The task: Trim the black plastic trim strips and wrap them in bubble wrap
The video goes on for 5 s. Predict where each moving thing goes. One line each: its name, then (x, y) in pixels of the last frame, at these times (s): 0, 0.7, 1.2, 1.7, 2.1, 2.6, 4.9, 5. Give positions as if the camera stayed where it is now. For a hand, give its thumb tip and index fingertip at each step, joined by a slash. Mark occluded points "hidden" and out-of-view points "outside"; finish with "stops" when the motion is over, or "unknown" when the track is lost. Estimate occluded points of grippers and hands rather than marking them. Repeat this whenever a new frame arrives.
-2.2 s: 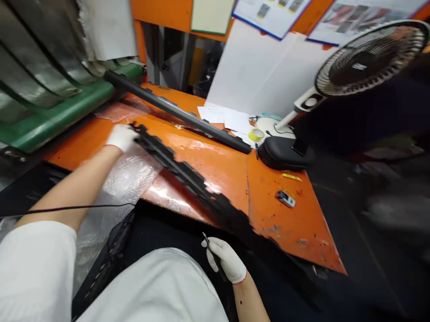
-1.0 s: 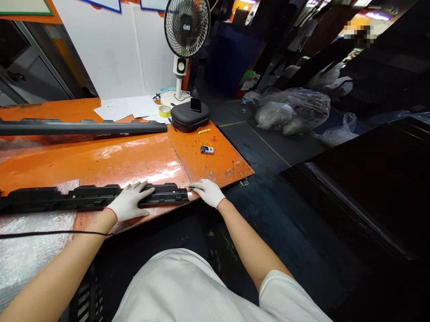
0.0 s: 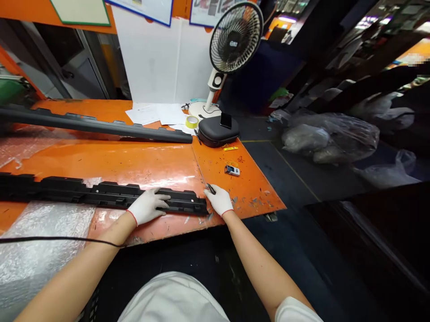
black plastic trim strip: (84, 193) (88, 200) (82, 200) (82, 200) (82, 200) (82, 200) (118, 191) (110, 195)
black plastic trim strip: (94, 126) (100, 133) (127, 177) (116, 170) (117, 168) (117, 169) (128, 171) (128, 171)
black trimming knife: (211, 189) (190, 144) (245, 200) (240, 196) (236, 193) (231, 191) hidden hidden
left hand: (164, 212)/(169, 210) (166, 222)/(169, 219) (169, 199)/(170, 189) (166, 186)/(166, 177) (162, 183)/(164, 172) (163, 183)/(164, 172) (115, 192)/(120, 166) (143, 202)/(152, 180)
right hand: (204, 190)/(203, 187) (190, 137)/(189, 145) (232, 201)/(231, 191) unknown

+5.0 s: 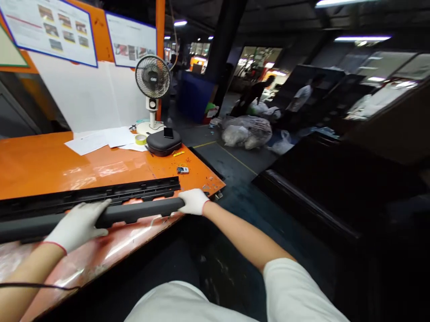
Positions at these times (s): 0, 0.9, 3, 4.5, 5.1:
black plastic trim strip: (57, 225) (41, 258) (53, 258) (34, 255) (35, 252)
black plastic trim strip: (74, 198) (64, 212) (126, 214) (15, 210) (15, 210)
small self-inking stamp: (183, 170) (183, 170) (183, 170) (148, 192) (145, 196)
left hand: (102, 225)/(109, 201) (125, 243)/(120, 231) (9, 225)/outside (123, 237)/(126, 221) (123, 233)/(125, 223)
right hand: (174, 211)/(179, 203) (154, 190)/(155, 184) (235, 194)/(236, 198) (146, 187)/(152, 190) (142, 192)/(147, 195)

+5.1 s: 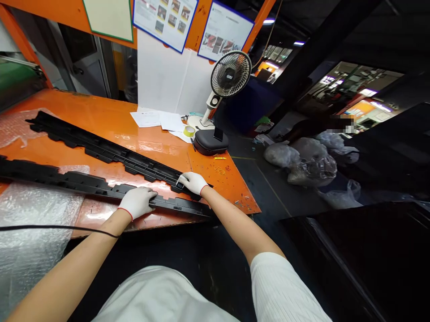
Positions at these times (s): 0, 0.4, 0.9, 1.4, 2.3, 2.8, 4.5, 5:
black plastic trim strip: (91, 187) (96, 188) (93, 186) (106, 190) (122, 183) (129, 176) (185, 210) (168, 203)
black plastic trim strip: (118, 155) (118, 155) (118, 155) (118, 155) (59, 195) (71, 215) (167, 251) (141, 252)
bubble wrap sleeve: (30, 231) (30, 231) (30, 231) (30, 231) (30, 231) outside outside outside
small self-inking stamp: (181, 182) (186, 201) (185, 199) (195, 190) (210, 177) stops
left hand: (153, 205)/(156, 198) (151, 201)/(156, 198) (151, 201)/(156, 197) (151, 207)/(157, 201) (150, 204)/(163, 179) (114, 186)/(105, 177) (86, 212)/(81, 211) (97, 212)/(98, 201)
right hand: (179, 178)/(181, 183) (185, 196)/(189, 197) (187, 195)/(186, 196) (203, 176)/(207, 168) (191, 212)/(189, 197) (180, 210)/(181, 199) (230, 233)/(214, 218) unknown

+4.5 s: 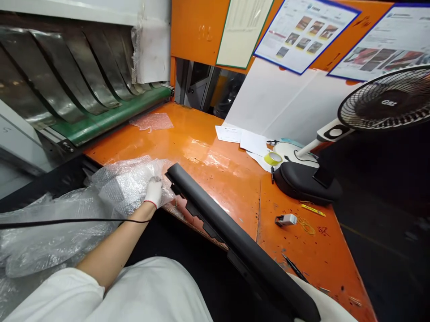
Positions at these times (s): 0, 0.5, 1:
black plastic trim strip: (232, 234) (218, 215) (205, 196)
black plastic trim strip: (225, 245) (215, 226) (202, 203)
bubble wrap sleeve: (107, 195) (113, 195) (114, 183)
left hand: (162, 183)/(160, 181) (170, 187)/(172, 180) (193, 168)/(196, 168)

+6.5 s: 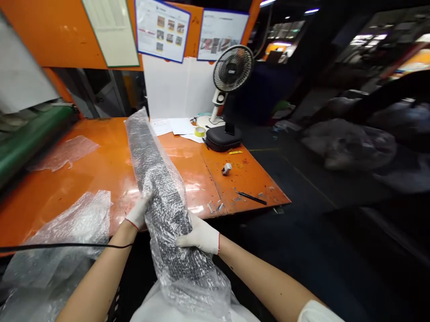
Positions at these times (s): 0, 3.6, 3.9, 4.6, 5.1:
left hand: (157, 190)/(163, 195) (137, 193)/(134, 201) (140, 196)/(139, 203) (140, 197)/(140, 205) (138, 187)/(139, 194)
right hand: (175, 247)/(172, 215) (314, 245)/(311, 243) (194, 192)/(198, 198) (179, 189)/(184, 198) (179, 187)/(184, 193)

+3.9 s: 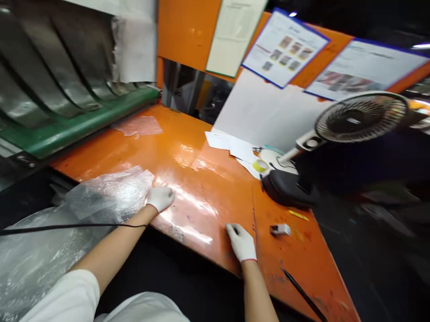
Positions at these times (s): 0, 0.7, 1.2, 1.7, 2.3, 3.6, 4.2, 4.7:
left hand: (173, 192)/(168, 197) (172, 193)/(168, 200) (176, 183)/(172, 189) stops
right hand: (228, 225)/(227, 233) (211, 209)/(211, 221) (212, 207)/(213, 216) stops

